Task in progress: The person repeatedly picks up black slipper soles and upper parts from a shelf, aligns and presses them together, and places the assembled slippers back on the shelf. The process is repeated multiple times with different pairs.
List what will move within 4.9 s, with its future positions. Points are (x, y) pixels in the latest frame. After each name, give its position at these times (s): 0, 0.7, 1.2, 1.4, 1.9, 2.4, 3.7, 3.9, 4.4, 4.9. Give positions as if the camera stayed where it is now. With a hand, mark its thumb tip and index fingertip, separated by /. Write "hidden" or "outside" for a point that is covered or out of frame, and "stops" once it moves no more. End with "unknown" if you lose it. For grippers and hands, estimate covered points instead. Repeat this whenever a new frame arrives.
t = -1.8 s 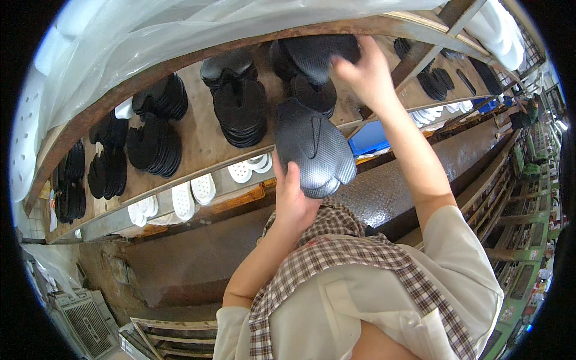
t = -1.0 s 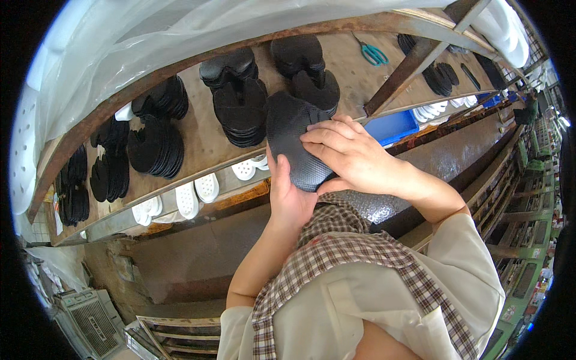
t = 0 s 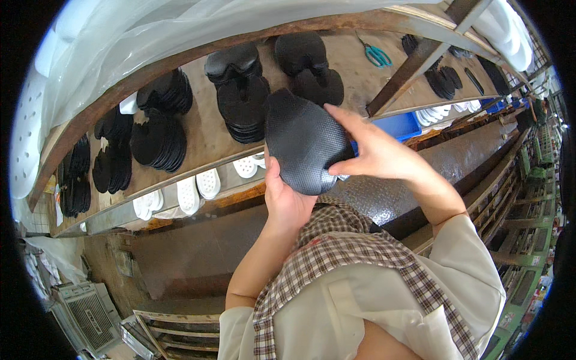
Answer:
black textured forefoot sole piece: (306, 142) (324, 79) (302, 50) (300, 52) (300, 52) (300, 52) hidden hidden hidden hidden
black U-shaped heel piece: hidden (323, 156) (321, 165) (320, 156) (326, 161) (325, 86) stops
black textured forefoot sole piece: hidden (290, 123) (297, 127) (293, 120) (298, 122) (306, 163) (299, 53) stops
left hand: (271, 155)/(285, 129) (282, 142)/(284, 117) (277, 158)/(287, 137) (276, 147)/(284, 122) (284, 146)/(289, 122) (279, 171)/(279, 149) (284, 196)/(282, 191) (286, 195)/(283, 192) (287, 186)/(285, 182) (295, 187)/(295, 181)
right hand: (336, 166)/(329, 101) (351, 109)/(365, 47) (308, 55)/(331, 44) (327, 109)/(322, 88) (353, 183)/(336, 149) (333, 118)/(330, 72) (344, 4)/(347, 5) (333, 2)/(337, 3) outside outside

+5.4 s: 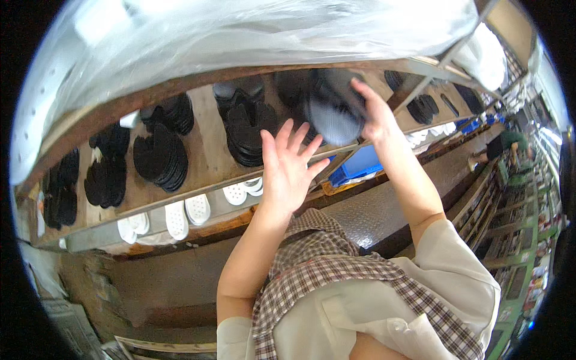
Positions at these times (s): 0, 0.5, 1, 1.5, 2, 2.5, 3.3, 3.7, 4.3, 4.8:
black U-shaped heel piece: (337, 115) (332, 148) (313, 139) (296, 136) (293, 145) (294, 147) (312, 118) stops
black textured forefoot sole piece: (331, 94) (309, 114) (269, 132) (248, 140) (246, 151) (245, 160) (253, 171) (265, 168) (302, 175) (320, 111)
left hand: (262, 134)/(297, 120) (271, 141)/(327, 130) (291, 159)/(308, 133) (272, 176)/(298, 140) (270, 181)/(290, 150) (274, 180)/(288, 150) (245, 197)/(253, 168) (258, 192)/(274, 164) (296, 186)/(311, 165) (271, 183)/(303, 165)
right hand: (352, 78)/(336, 81) (338, 130)/(323, 116) (331, 147)/(339, 108) (310, 178)/(320, 137) (313, 181)/(312, 142) (316, 173)/(311, 136) (328, 141)/(318, 114) (325, 125)/(321, 98) (309, 170)/(286, 126) (333, 87)/(339, 88)

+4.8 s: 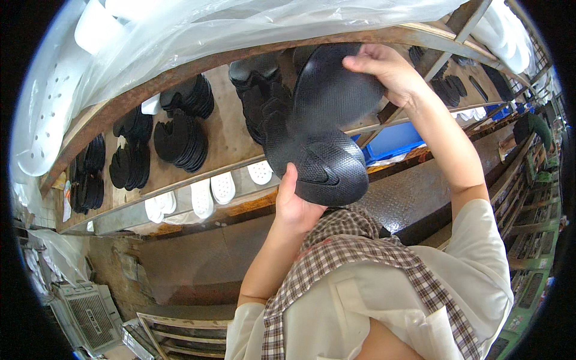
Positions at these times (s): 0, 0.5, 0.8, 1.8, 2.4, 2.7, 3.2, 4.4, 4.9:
black textured forefoot sole piece: (335, 88) (318, 60) stops
black U-shaped heel piece: (333, 171) (321, 186) (312, 194) (322, 188) (312, 172) (313, 176) (310, 179) (333, 94) (333, 94)
black textured forefoot sole piece: (288, 148) (284, 153) (273, 161) (282, 156) (270, 143) (294, 141) (289, 145) (292, 157) (312, 133)
left hand: (286, 161)/(320, 143) (270, 175)/(307, 157) (262, 183)/(298, 165) (273, 179)/(303, 161) (256, 159)/(291, 137) (271, 163)/(312, 145) (271, 170)/(306, 145) (275, 171)/(299, 150) (319, 163)/(320, 140)
right hand: (346, 63)/(353, 65) (342, 44)/(340, 47) (340, 52)/(334, 58) (318, 72)/(327, 47) (342, 175)/(317, 138) (352, 204)/(328, 183) (349, 199)/(332, 185) (334, 112)/(336, 73) (327, 153)/(328, 110)

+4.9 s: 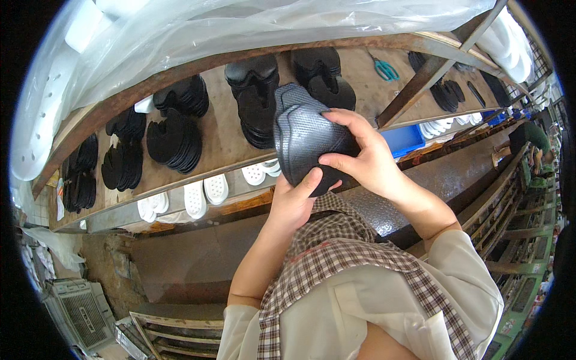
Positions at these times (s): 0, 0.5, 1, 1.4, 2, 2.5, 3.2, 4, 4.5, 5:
black textured forefoot sole piece: (311, 139) (344, 139) (324, 56) (312, 53) (320, 61) (320, 61) (320, 61) hidden hidden hidden
black U-shaped heel piece: hidden hidden (303, 176) (297, 187) (335, 181) (344, 173) (331, 94) stops
black textured forefoot sole piece: hidden (303, 123) (277, 147) (268, 161) (307, 149) (297, 162) (315, 161) (313, 50) stops
left hand: (317, 169)/(317, 145) (301, 153)/(322, 138) (266, 179)/(297, 156) (262, 192)/(286, 168) (303, 175)/(319, 152) (288, 181)/(314, 162) (287, 179)/(301, 157) (332, 192)/(313, 166) (306, 200)/(291, 189) (305, 191)/(294, 184)
right hand: (325, 159)/(328, 115) (367, 124)/(360, 108) (347, 16)/(339, 16) (319, 29)/(322, 20) (367, 204)/(339, 174) (371, 191)/(361, 160) (352, 122)/(342, 95) (328, 36)/(340, 27) (347, 14)/(357, 11) (358, 18)/(360, 15)

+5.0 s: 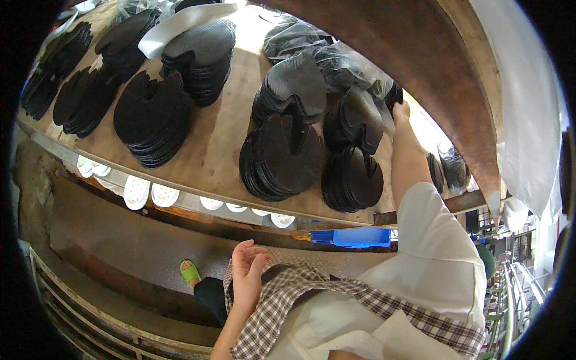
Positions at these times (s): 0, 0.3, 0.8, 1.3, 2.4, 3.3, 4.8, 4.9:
dark matte forefoot sole piece: hidden hidden hidden hidden (372, 285) (360, 263) (358, 123) (357, 123)
dark matte U-shaped heel piece: hidden hidden hidden hidden (363, 353) (349, 336) (274, 328) (275, 329)
dark matte U-shaped heel piece: hidden hidden hidden hidden (392, 216) (300, 231) (191, 252) (192, 253)
dark matte forefoot sole piece: hidden hidden hidden hidden (427, 212) (339, 208) (236, 243) (236, 243)
left hand: (262, 256)/(252, 242) (265, 253)/(257, 240) (261, 257)/(253, 244) (255, 265)/(251, 252) (341, 236)/(347, 206) (302, 245)/(326, 233) (232, 289)/(225, 250) (234, 290)/(227, 250)
right hand: (396, 102)/(398, 100) (392, 87)/(394, 91) (411, 87)/(410, 90) (433, 87)/(429, 86) (389, 283)/(398, 242) (394, 252)/(390, 254) (365, 144)/(376, 109) (362, 145)/(375, 110)

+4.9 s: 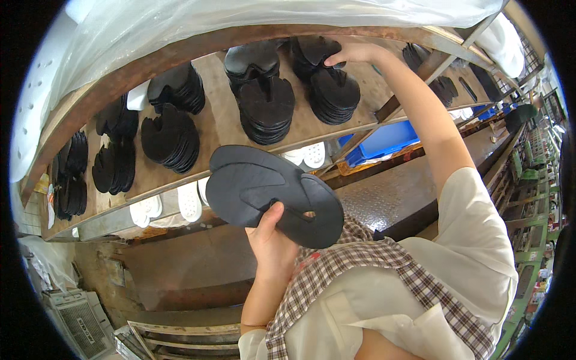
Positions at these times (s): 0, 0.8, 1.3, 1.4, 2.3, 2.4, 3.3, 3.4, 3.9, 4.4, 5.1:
dark matte U-shaped heel piece: (313, 214) (312, 194) (378, 92) (370, 83) (343, 87) (343, 87) hidden hidden hidden hidden hidden
dark matte U-shaped heel piece: (239, 193) (229, 172) (240, 167) (243, 166) (286, 160) (302, 161) (336, 89) (335, 89) (346, 92) stops
dark matte forefoot sole piece: (265, 171) (260, 150) (278, 156) (280, 155) (315, 172) (329, 178) (330, 182) (329, 181) (323, 174) (329, 156) (342, 69)
dark matte U-shaped heel pieces: hidden hidden hidden hidden hidden hidden hidden hidden hidden (268, 170) (243, 174)
left hand: (279, 206)/(263, 181) (269, 177)/(251, 153) (264, 171)/(247, 150) (266, 173)/(249, 150) (276, 172)/(299, 153) (289, 172)/(313, 155) (338, 203)/(332, 175) (336, 202)/(328, 175) (305, 182)/(316, 161) (278, 178)/(312, 147) (256, 181)/(258, 160)
right hand: (331, 63)/(326, 32) (349, 223)/(318, 187) (390, 104)/(408, 72) (378, 94)/(386, 75) (342, 120)/(342, 68) (342, 151)/(331, 93) (350, 117)/(350, 105) (345, 122)/(347, 99) (353, 139)/(352, 122) (383, 153)/(384, 140) (358, 45)/(358, 27)

